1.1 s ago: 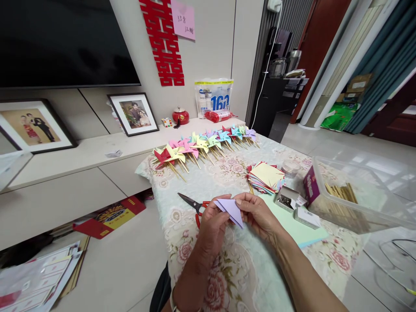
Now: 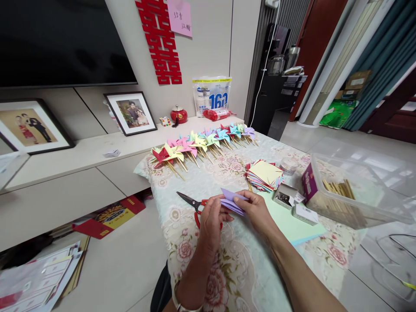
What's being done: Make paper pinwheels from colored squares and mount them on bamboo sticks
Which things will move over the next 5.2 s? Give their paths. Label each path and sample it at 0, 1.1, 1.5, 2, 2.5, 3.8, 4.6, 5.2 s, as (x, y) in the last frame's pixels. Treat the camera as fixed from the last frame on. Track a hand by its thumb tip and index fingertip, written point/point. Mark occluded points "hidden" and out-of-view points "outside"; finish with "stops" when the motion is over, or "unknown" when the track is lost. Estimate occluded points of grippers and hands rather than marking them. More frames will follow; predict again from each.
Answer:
purple paper square: (233, 202) (233, 193) (229, 196) (232, 199) (231, 199) (235, 209) (225, 202) (222, 202)
left hand: (220, 197)/(228, 197) (233, 205)/(224, 196) (224, 199)/(218, 196) (224, 200)/(214, 191) (238, 209)/(226, 190) (231, 205)/(229, 197) (230, 202)/(226, 193) (227, 199)/(223, 192)
right hand: (232, 198)/(232, 199) (237, 192)/(239, 193) (234, 201)/(234, 196) (231, 207)/(231, 189) (234, 201)/(237, 180) (237, 205)/(236, 189) (228, 200)/(232, 192) (229, 201)/(231, 192)

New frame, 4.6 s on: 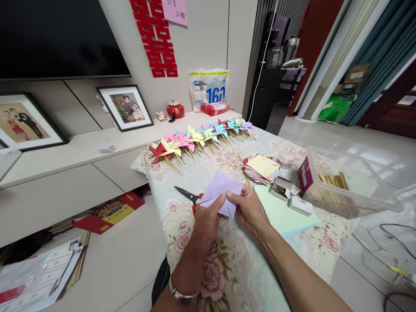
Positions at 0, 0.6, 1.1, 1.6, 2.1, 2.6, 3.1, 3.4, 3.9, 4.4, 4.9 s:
purple paper square: (222, 194) (219, 195) (221, 193) (226, 192) (231, 189) (233, 187) (218, 185) (215, 187) stops
left hand: (227, 194)/(223, 186) (224, 192)/(220, 185) (226, 195)/(221, 185) (228, 196)/(227, 193) (226, 195)/(219, 191) (231, 197)/(228, 193) (214, 190)/(217, 188) (214, 191)/(214, 188) (215, 192)/(214, 188) (214, 192)/(211, 190) (216, 193)/(214, 188)
right hand: (225, 192)/(229, 185) (225, 193)/(228, 185) (227, 192)/(229, 183) (233, 188)/(235, 180) (237, 185)/(240, 180) (238, 185)/(239, 179) (229, 198)/(221, 197) (233, 200)/(218, 201) (224, 199)/(218, 197) (229, 200)/(218, 198) (224, 201)/(218, 203)

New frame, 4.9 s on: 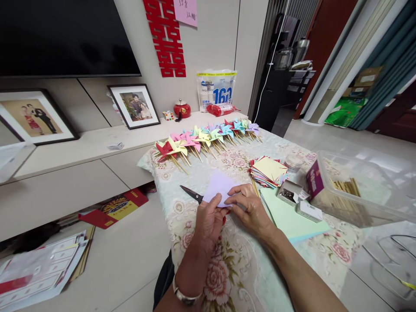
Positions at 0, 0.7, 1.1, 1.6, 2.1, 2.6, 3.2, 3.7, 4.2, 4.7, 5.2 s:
purple paper square: (220, 189) (224, 189) (227, 191) (228, 193) (228, 195) (234, 199) (238, 204) (236, 202) (235, 202) (226, 198) (223, 197)
left hand: (224, 194)/(221, 189) (228, 196)/(228, 191) (229, 196)/(231, 195) (234, 198)/(236, 197) (232, 197)/(233, 192) (236, 201)/(236, 197) (237, 203)/(235, 202) (239, 203)/(236, 196) (238, 202)/(234, 195) (227, 198)/(225, 194) (225, 197)/(223, 192)
right hand: (231, 203)/(225, 204) (232, 199)/(234, 203) (232, 199)/(235, 203) (233, 200)/(237, 204) (238, 193)/(240, 196) (240, 196)/(239, 179) (240, 206)/(235, 190) (237, 203)/(233, 189) (235, 202)/(232, 189) (246, 194)/(245, 189) (236, 206)/(232, 207)

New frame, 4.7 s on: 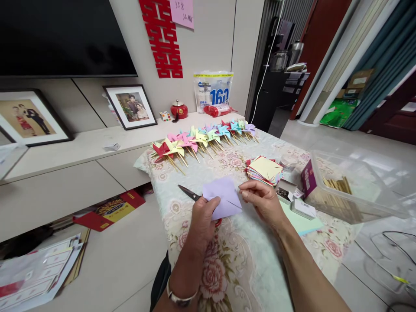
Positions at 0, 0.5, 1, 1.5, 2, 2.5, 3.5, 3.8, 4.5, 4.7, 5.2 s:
purple paper square: (222, 198) (218, 196) (221, 198) (222, 197) (223, 197) (230, 203) (234, 210) (235, 207) (238, 194) (237, 194) (234, 196)
left hand: (223, 197)/(221, 193) (221, 196)/(219, 191) (225, 199)/(224, 194) (229, 201)/(226, 193) (228, 201)/(226, 194) (230, 207)/(233, 204) (228, 214)/(229, 214) (234, 211)/(229, 207) (239, 194)/(236, 188) (239, 194)/(235, 190) (235, 194)/(233, 190)
right hand: (241, 192)/(241, 188) (232, 205)/(227, 205) (227, 204)/(232, 208) (230, 203)/(234, 207) (229, 203)/(233, 208) (249, 182)/(246, 176) (235, 214)/(226, 184) (237, 211)/(230, 180) (239, 193)/(242, 171) (238, 194)/(241, 172) (242, 187)/(244, 175)

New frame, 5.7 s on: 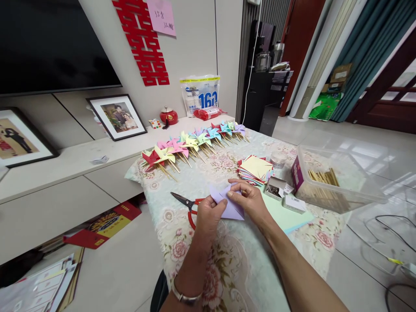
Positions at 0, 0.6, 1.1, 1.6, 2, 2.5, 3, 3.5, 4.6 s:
purple paper square: (228, 201) (229, 203) (227, 202) (211, 197) (213, 198) (217, 198) stops
left hand: (230, 199)/(228, 193) (231, 201)/(228, 194) (227, 201)/(227, 194) (212, 196)/(212, 195) (216, 197)/(216, 194) (221, 200)/(221, 194) (223, 202)/(223, 197) stops
right hand: (227, 193)/(229, 194) (227, 194)/(230, 196) (229, 192)/(229, 192) (225, 205)/(220, 204) (222, 207)/(224, 209) (225, 204)/(227, 208) (226, 204)/(229, 208) stops

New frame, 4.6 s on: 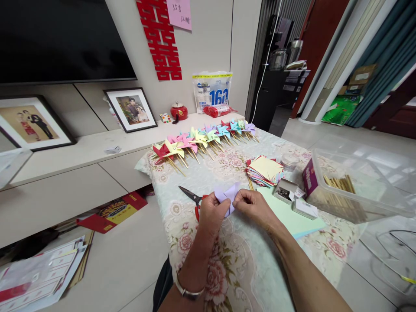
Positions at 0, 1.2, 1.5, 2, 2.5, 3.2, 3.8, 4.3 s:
purple paper square: (228, 197) (229, 198) (232, 204) (232, 212) (233, 213) (237, 199) (233, 200) (224, 199)
left hand: (231, 201)/(231, 196) (231, 201)/(231, 197) (229, 206)/(230, 205) (228, 214)/(226, 212) (230, 214)/(227, 211) (242, 199)/(240, 193) (234, 198)/(234, 194) (225, 197)/(224, 195)
right hand: (235, 204)/(239, 208) (234, 200)/(239, 205) (243, 188)/(241, 175) (233, 213)/(224, 188) (237, 214)/(226, 188) (239, 197)/(239, 175) (238, 194)/(238, 179) (235, 201)/(229, 202)

